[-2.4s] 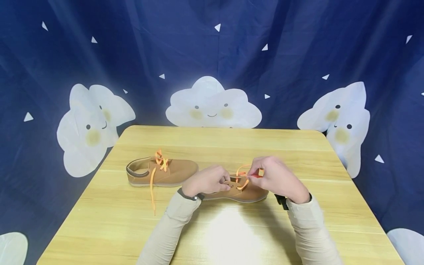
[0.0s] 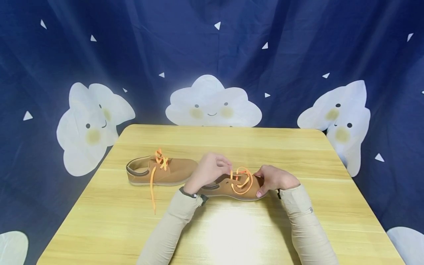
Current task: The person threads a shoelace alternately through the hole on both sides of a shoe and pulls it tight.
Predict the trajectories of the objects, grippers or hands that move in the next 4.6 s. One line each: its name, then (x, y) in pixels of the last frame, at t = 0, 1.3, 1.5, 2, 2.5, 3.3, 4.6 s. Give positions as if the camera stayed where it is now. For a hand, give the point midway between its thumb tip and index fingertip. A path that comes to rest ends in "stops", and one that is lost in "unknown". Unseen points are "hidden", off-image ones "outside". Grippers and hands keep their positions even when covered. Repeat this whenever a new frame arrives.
orange shoelace: (241, 180) (224, 172) (223, 173) (226, 177) (235, 179) (239, 177) (245, 165)
left hand: (231, 169) (193, 133) (195, 138) (197, 144) (208, 144) (238, 171) (247, 181)
right hand: (255, 193) (254, 193) (253, 192) (253, 192) (247, 182) (243, 169) (256, 143)

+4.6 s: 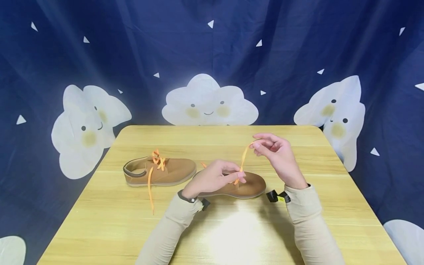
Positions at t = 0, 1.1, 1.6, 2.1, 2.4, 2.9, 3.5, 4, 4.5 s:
orange shoelace: (242, 163) (237, 167) (239, 167) (252, 176) (252, 177) (249, 179) stops
left hand: (244, 179) (242, 169) (243, 172) (230, 167) (223, 179) (224, 181) (225, 184) (235, 188) (234, 188)
right hand: (252, 141) (237, 158) (238, 154) (238, 154) (235, 157) (232, 162) (229, 167) (229, 169) (238, 176)

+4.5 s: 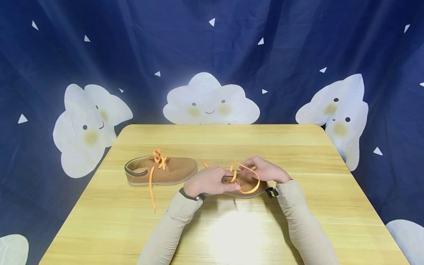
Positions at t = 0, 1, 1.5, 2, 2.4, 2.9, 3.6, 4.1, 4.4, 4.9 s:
orange shoelace: (248, 179) (244, 181) (239, 174) (235, 175) (232, 174) (226, 172) (226, 169) (225, 169) (224, 170) (217, 173)
left hand: (236, 187) (234, 183) (234, 180) (228, 184) (215, 182) (203, 179) (197, 173) (197, 175) (200, 178) (212, 185)
right hand: (240, 175) (243, 186) (245, 188) (244, 186) (244, 185) (244, 186) (247, 185) (247, 182) (234, 162) (216, 177)

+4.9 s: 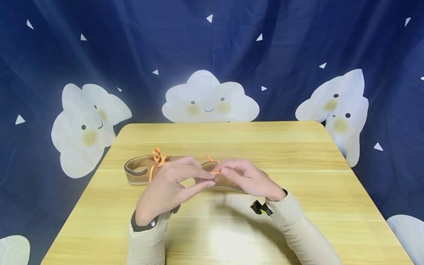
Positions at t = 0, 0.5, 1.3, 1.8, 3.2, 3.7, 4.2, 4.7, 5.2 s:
orange shoelace: (217, 172) (220, 173) (237, 169) (241, 169) (234, 175) (233, 174) (232, 174) (237, 170) (233, 170)
left hand: (211, 183) (216, 186) (218, 168) (223, 175) (223, 176) (223, 176) (221, 180) (221, 181) (218, 187)
right hand: (216, 175) (218, 176) (236, 152) (235, 153) (229, 172) (231, 175) (230, 176) (248, 179) (250, 183)

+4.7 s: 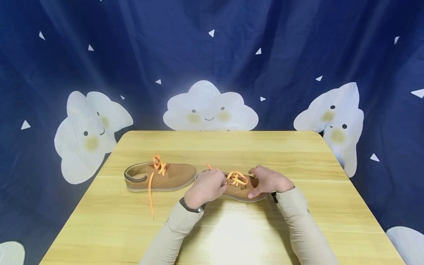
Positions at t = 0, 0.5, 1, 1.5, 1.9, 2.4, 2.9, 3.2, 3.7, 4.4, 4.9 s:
orange shoelace: (236, 178) (233, 178) (224, 183) (221, 188) (221, 189) (224, 187) (223, 185) (224, 185) (224, 182) (225, 179) (225, 175)
left hand: (220, 189) (217, 195) (203, 216) (180, 233) (187, 224) (222, 199) (213, 197) (206, 161) (214, 167) (212, 154) (210, 147)

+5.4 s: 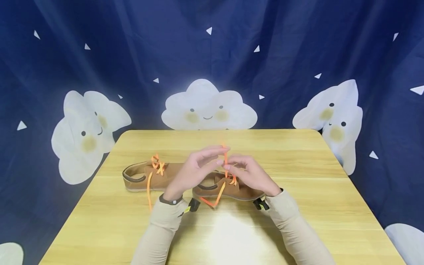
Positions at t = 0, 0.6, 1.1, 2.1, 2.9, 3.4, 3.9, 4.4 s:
left hand: (224, 157) (220, 163) (223, 175) (223, 172) (224, 172) (224, 173) (225, 169) (225, 166)
right hand: (222, 168) (238, 150) (237, 157) (232, 180) (229, 179) (230, 180) (234, 176) (245, 191)

